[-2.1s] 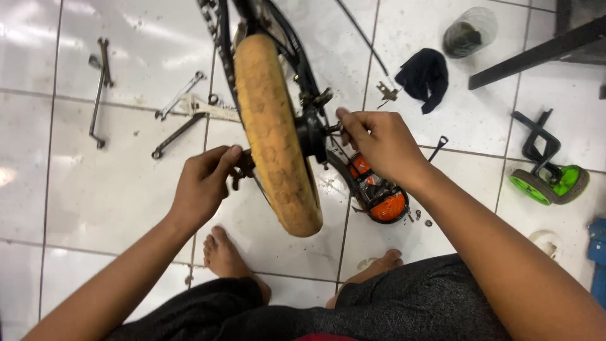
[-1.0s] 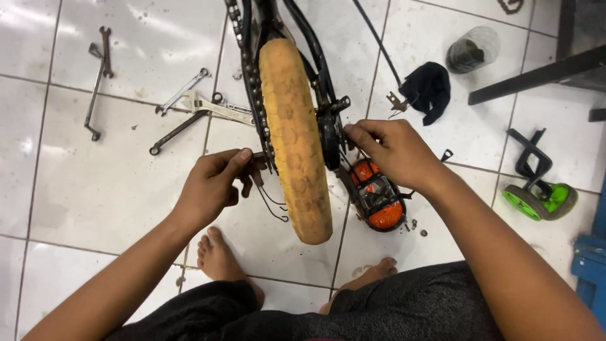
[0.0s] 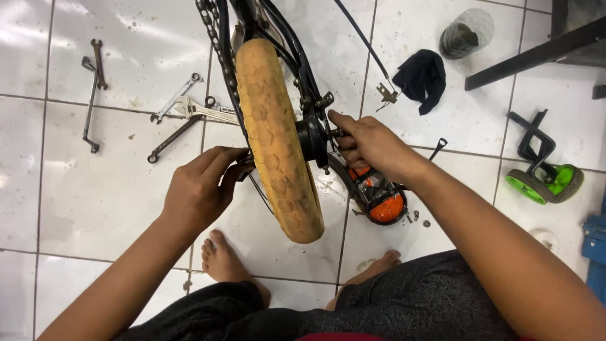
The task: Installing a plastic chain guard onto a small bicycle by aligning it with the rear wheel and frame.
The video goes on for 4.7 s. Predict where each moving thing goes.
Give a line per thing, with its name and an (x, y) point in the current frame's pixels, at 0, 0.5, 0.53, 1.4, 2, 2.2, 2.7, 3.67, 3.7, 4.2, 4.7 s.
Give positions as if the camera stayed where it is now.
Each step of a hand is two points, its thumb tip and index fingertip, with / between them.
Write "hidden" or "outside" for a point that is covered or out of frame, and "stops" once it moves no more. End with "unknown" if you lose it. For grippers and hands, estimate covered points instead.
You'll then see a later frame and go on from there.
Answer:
small bicycle wheel with yellow tire: (280, 140) (276, 147) (278, 148) (294, 137) (300, 137) (304, 140) (315, 141) (317, 141) (317, 141) (308, 139) (306, 142)
left hand: (243, 161)/(246, 151) (241, 168)/(241, 157) (243, 169)/(242, 157) (243, 156)/(246, 156) (241, 158)/(239, 150) (253, 169)/(234, 138) (250, 161)/(247, 160) (248, 165)/(250, 152) (247, 165)/(247, 149) (252, 168)/(244, 149) (269, 176)/(250, 147)
right hand: (335, 112)/(347, 146) (334, 110)/(339, 159) (334, 115)/(340, 155) (335, 116)/(340, 149) (334, 110)/(340, 156) (340, 111)/(340, 157) (354, 123)/(357, 156) (359, 129)/(351, 140) (361, 131)/(352, 134) (361, 137)/(352, 138) (355, 138)/(353, 140)

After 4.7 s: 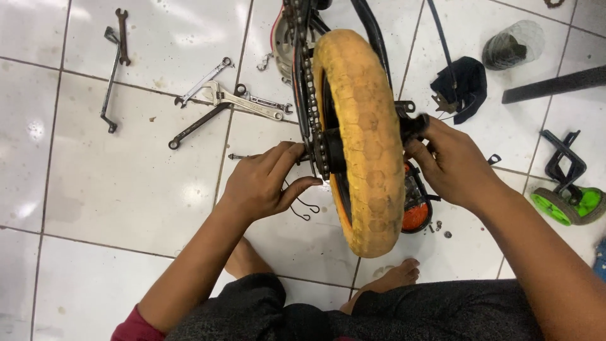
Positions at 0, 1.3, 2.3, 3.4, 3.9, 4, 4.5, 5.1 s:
small bicycle wheel with yellow tire: (360, 144) (344, 156) (344, 157) (340, 155) (337, 150) (336, 149) (339, 152) (341, 150)
left hand: (319, 178)/(302, 145) (309, 171)/(294, 178) (312, 169)/(317, 174) (296, 175)/(304, 181) (292, 169)/(299, 176) (295, 165)/(298, 175) (296, 167)/(303, 175) (302, 168)/(307, 176)
right hand: (411, 144)/(407, 146) (427, 152)/(408, 148) (424, 148)/(398, 147) (417, 148)/(402, 139) (416, 147)/(400, 139) (410, 150)/(400, 135) (413, 155)/(405, 137) (416, 155)/(404, 134)

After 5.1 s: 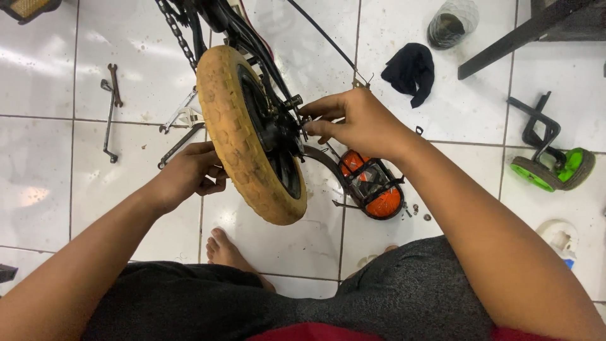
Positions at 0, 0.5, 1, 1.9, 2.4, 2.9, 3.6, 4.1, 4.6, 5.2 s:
left hand: (225, 157)/(234, 164) (227, 158)/(235, 163) (227, 160)/(237, 166) (227, 156)/(236, 163) (226, 159)/(236, 162) (225, 164)/(236, 164) (238, 160)/(243, 160) (247, 151)/(248, 155) (254, 162)/(250, 157) (250, 141)/(255, 170)
right hand: (313, 128)/(305, 111) (312, 137)/(306, 116) (315, 131)/(309, 116) (321, 132)/(311, 113) (318, 130)/(312, 115) (317, 121)/(313, 118) (340, 111)/(327, 106) (335, 123)/(332, 112) (335, 122)/(336, 114) (342, 120)/(343, 114)

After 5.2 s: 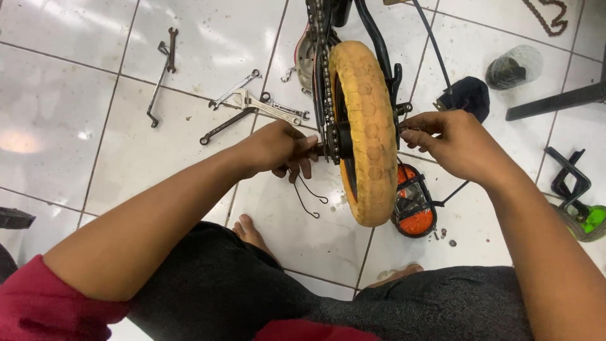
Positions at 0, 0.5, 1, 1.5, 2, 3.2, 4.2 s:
left hand: (315, 136)/(309, 166) (315, 131)/(311, 167) (316, 133)/(312, 169) (315, 128)/(309, 163) (318, 137)/(312, 170) (323, 170)/(311, 152) (321, 154)/(318, 155)

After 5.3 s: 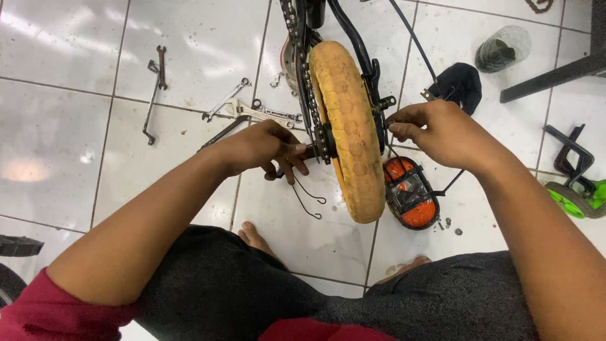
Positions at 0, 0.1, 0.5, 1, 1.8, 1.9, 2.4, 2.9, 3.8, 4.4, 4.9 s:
small bicycle wheel with yellow tire: (347, 132) (347, 132) (347, 132) (347, 132) (347, 132) (347, 132) (347, 132) (347, 132) (347, 132) (347, 132) (315, 127)
small metal axle nut: (303, 152) (301, 152) (302, 150) (302, 149) (302, 150) (303, 150) (303, 153) (290, 138) (400, 128) (375, 121) (362, 123)
left hand: (303, 150)/(300, 161) (299, 143)/(300, 164) (308, 138)/(305, 163) (305, 147)/(300, 156) (305, 133)/(300, 136) (307, 141)/(305, 139) (307, 152)/(307, 152) (290, 133)/(291, 152) (393, 134)/(395, 124) (223, 70)/(241, 114) (288, 144)/(270, 149)
right hand: (397, 129)/(394, 125) (398, 129)/(395, 125) (397, 129)/(394, 126) (399, 128)/(395, 124) (400, 130)/(396, 126) (400, 130)/(396, 126) (401, 130)/(396, 126) (399, 130)/(393, 129) (410, 145)/(398, 130) (381, 127)/(381, 126) (369, 128)/(368, 127)

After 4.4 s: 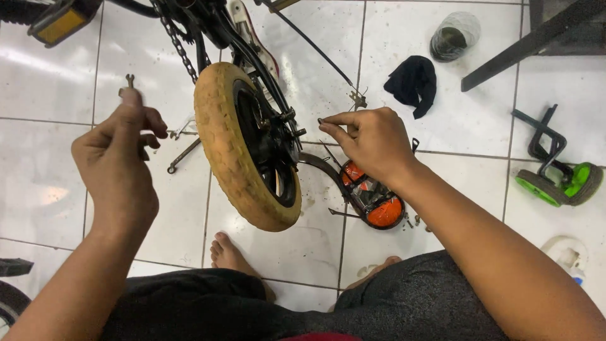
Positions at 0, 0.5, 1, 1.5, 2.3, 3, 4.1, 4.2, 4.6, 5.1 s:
small bicycle wheel with yellow tire: (248, 147) (244, 139) (241, 139) (243, 136) (247, 135) (248, 136) (250, 140) (249, 140) (253, 139) (255, 140)
small metal axle nut: (320, 121) (306, 124) (305, 125) (307, 122) (308, 123) (311, 122) (305, 124) stops
left hand: (130, 95)/(157, 136) (232, 154)/(227, 159) (237, 152)/(233, 160) (239, 149)/(238, 157) (240, 148)/(239, 155) (240, 149)/(239, 156) (241, 157)/(238, 165) (241, 155)/(239, 164) (242, 159)/(238, 164) (245, 154)/(243, 157)
right hand: (325, 127)/(328, 125) (314, 129)/(313, 128) (314, 131)/(313, 129) (309, 128)/(306, 116) (310, 114)/(315, 127) (326, 101)/(324, 139) (313, 122)/(308, 124) (312, 122)/(307, 124) (314, 123)/(310, 120) (311, 121)/(314, 120)

